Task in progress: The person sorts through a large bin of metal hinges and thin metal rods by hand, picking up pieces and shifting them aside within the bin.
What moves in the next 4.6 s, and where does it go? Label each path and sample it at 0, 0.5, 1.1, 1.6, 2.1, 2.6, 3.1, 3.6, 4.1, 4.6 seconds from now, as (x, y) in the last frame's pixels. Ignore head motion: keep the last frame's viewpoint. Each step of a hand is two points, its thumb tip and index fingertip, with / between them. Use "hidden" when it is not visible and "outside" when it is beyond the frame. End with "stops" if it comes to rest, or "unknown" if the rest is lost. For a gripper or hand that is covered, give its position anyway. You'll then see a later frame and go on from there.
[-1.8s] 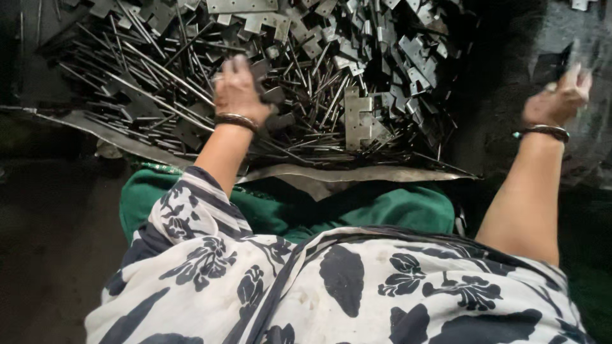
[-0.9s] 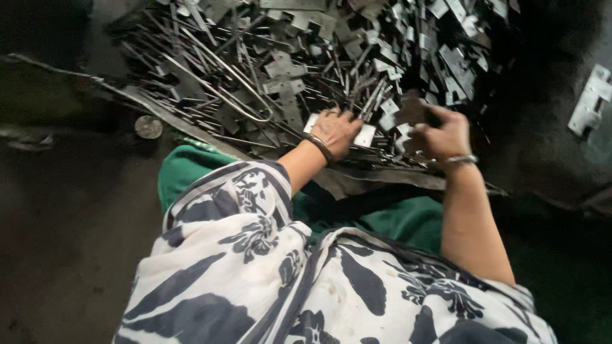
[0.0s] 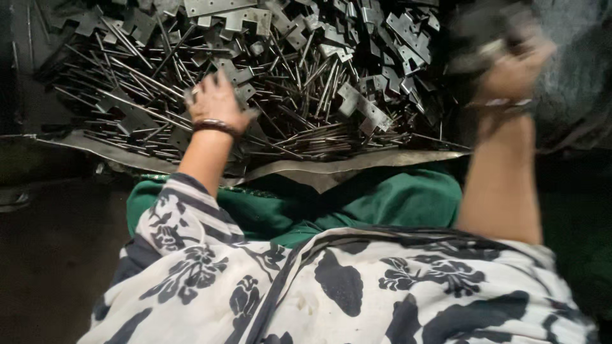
grey steel hinge piece: (363, 107) (363, 107) (352, 107) (396, 92) (367, 88) (409, 75) (565, 26) (553, 50) stops
notched hinge leaf: (237, 86) (261, 92) (253, 70) (357, 133) (285, 88) hidden hidden hidden hidden hidden
steel hinge piece: hidden hidden hidden hidden hidden hidden hidden hidden (372, 76) (349, 116)
notched hinge leaf: hidden hidden hidden hidden hidden hidden (230, 99) (215, 59) (294, 119) (290, 106)
left hand: (263, 111)/(224, 67) (261, 94)/(258, 78) (270, 107)/(258, 68) (334, 141)/(344, 124) (308, 103)/(314, 95) (267, 112)/(253, 91) (250, 109)/(232, 82) (203, 36)/(208, 30) (289, 119)/(292, 114) (274, 108)/(279, 100)
right hand: (494, 49)/(507, 22) (394, 101)/(393, 69) (367, 117)/(369, 100) (420, 82)/(418, 77) (379, 105)/(382, 73) (430, 85)/(418, 64) (568, 51)/(587, 18) (371, 91)/(369, 72) (416, 66)/(416, 48) (381, 122)/(371, 109)

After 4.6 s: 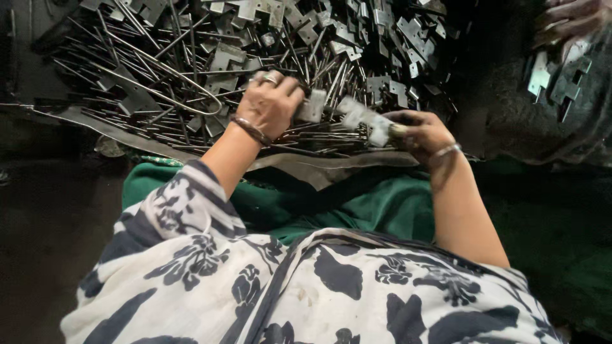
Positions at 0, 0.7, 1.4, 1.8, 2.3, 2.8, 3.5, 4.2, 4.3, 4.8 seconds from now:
steel hinge piece: (364, 120) (331, 141) (410, 128) (607, 45) (555, 58) (555, 58) hidden hidden hidden hidden
notched hinge leaf: (304, 103) (326, 140) hidden hidden hidden hidden hidden hidden hidden hidden
steel hinge piece: hidden hidden hidden hidden hidden (405, 108) (417, 109) (401, 94) (388, 90) (360, 107)
notched hinge leaf: hidden hidden hidden (232, 67) (245, 98) (278, 81) (317, 123) (277, 81) (289, 93) hidden
left hand: (288, 103)/(294, 96) (327, 125)/(345, 111) (284, 88)/(263, 64) (232, 79)/(215, 59) (248, 120)/(256, 82) (261, 60)/(264, 47) (302, 128)/(321, 103) (289, 81)/(292, 72) (297, 103)/(305, 80) (317, 146)/(306, 99)
right hand: (393, 130)/(384, 117) (343, 128)/(328, 105) (406, 114)/(399, 88) (542, 70)/(575, 37) (372, 111)/(360, 87) (412, 101)/(413, 94) (421, 87)/(415, 83) (395, 102)/(397, 72) (383, 108)/(387, 71) (374, 116)/(365, 92)

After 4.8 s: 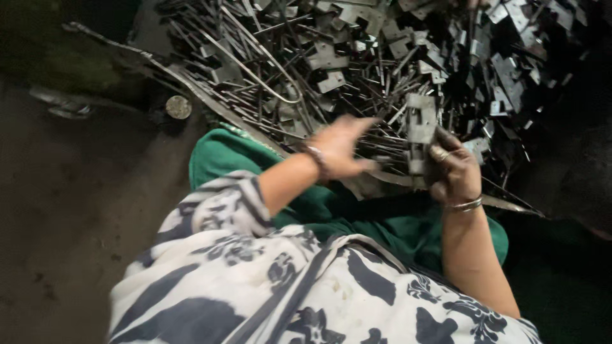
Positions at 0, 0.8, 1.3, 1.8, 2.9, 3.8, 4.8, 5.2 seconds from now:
steel hinge piece: (421, 136) outside outside outside outside outside hidden hidden
notched hinge leaf: hidden (312, 78) (365, 88) (375, 99) (345, 106) hidden hidden hidden
steel hinge piece: hidden hidden hidden hidden (506, 142) (483, 143) (494, 118) outside
left hand: (367, 164)/(366, 116) (265, 92)/(282, 71) (357, 92)/(361, 68) (370, 99)/(382, 82) (354, 77)/(352, 72) (325, 65)/(326, 53) (396, 129)/(404, 104) (340, 129)/(355, 103)
right hand: (432, 148)/(429, 122) outside (607, 148)/outside outside (535, 155)/(538, 143) (461, 164)/(466, 137) (486, 146)/(495, 121) outside

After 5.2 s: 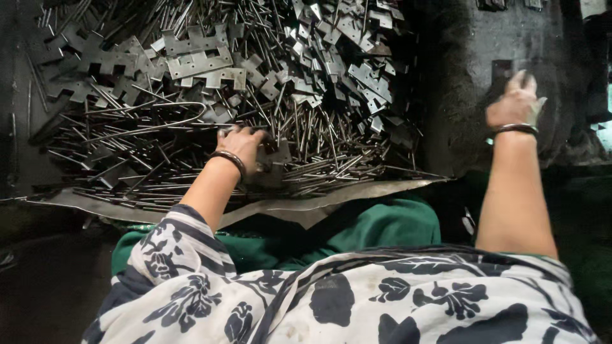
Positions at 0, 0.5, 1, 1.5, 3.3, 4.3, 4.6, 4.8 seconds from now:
steel hinge piece: hidden (368, 69) (357, 103) (405, 103) (496, 67) stops
notched hinge leaf: (268, 158) (231, 117) (255, 134) (239, 116) hidden hidden hidden hidden
dark steel hinge piece: hidden hidden hidden hidden hidden (337, 120) (296, 164) (306, 146)
notched hinge leaf: hidden (255, 165) (255, 165) (255, 165) (240, 103) (246, 131) (291, 144) hidden
left hand: (259, 165)/(263, 136) (235, 129)/(226, 106) (261, 139)/(266, 128) (251, 131)/(252, 114) (263, 138)/(259, 123) (257, 116)/(264, 109) (308, 126)/(324, 130) (320, 145)/(310, 118)
right hand: (499, 93)/(523, 62) (358, 94)/(370, 71) (371, 112)/(363, 101) (405, 121)/(410, 96) (383, 109)/(381, 92) (358, 138)/(358, 113) (321, 174)/(305, 147) (336, 150)/(328, 124)

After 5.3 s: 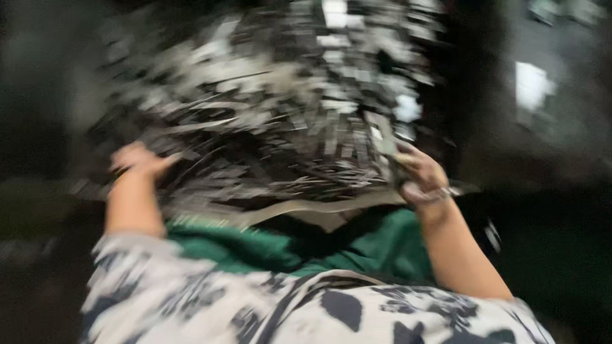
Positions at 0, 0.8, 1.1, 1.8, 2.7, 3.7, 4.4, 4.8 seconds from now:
dark steel hinge piece: (384, 145) (571, 116) (571, 116) hidden hidden hidden hidden hidden
steel hinge piece: hidden hidden hidden (416, 135) (340, 160) (401, 156) (444, 133) (553, 92)
notched hinge leaf: hidden hidden hidden hidden hidden hidden (316, 129) (309, 149)
left hand: (178, 159)/(137, 152) (233, 153)/(238, 141) (241, 108)/(234, 104) (242, 147)/(249, 141) (337, 146)/(352, 145) (272, 135)/(254, 99) (293, 127)/(303, 117) (287, 153)/(291, 126)
right hand: (400, 157)/(388, 138) (467, 124)/(467, 108) (399, 128)/(404, 101) (430, 116)/(422, 112) (358, 188)/(333, 156) (412, 166)/(407, 143) (455, 149)/(456, 124) (541, 120)/(567, 82)

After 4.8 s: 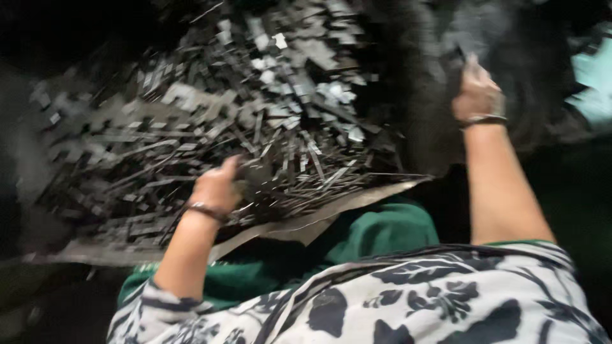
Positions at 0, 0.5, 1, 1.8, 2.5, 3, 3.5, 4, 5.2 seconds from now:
steel hinge piece: (467, 62) (457, 80) (457, 80) (457, 80) hidden hidden hidden hidden hidden
steel hinge piece: hidden hidden (318, 144) (326, 156) (269, 179) (478, 45) (462, 84) (462, 84) hidden
notched hinge leaf: hidden hidden (123, 198) (180, 172) (256, 167) hidden hidden hidden hidden
notched hinge leaf: (256, 177) (247, 199) (247, 199) (247, 199) (247, 199) (271, 187) (260, 189) (173, 172) (255, 180)
left hand: (239, 184)/(236, 158) (221, 172)/(225, 163) (155, 200)/(142, 167) (195, 159)/(188, 154) (270, 166)/(282, 165) (276, 195)/(288, 181) (269, 189)/(270, 177) (165, 150)/(163, 137) (242, 167)/(271, 170)
right hand: (465, 89)/(474, 51) (320, 129)/(313, 99) (334, 144)/(315, 129) (329, 146)/(326, 137) (295, 206)/(272, 179) (471, 87)/(488, 50) (299, 147)/(280, 124) (298, 145)/(293, 133) (288, 205)/(261, 177)

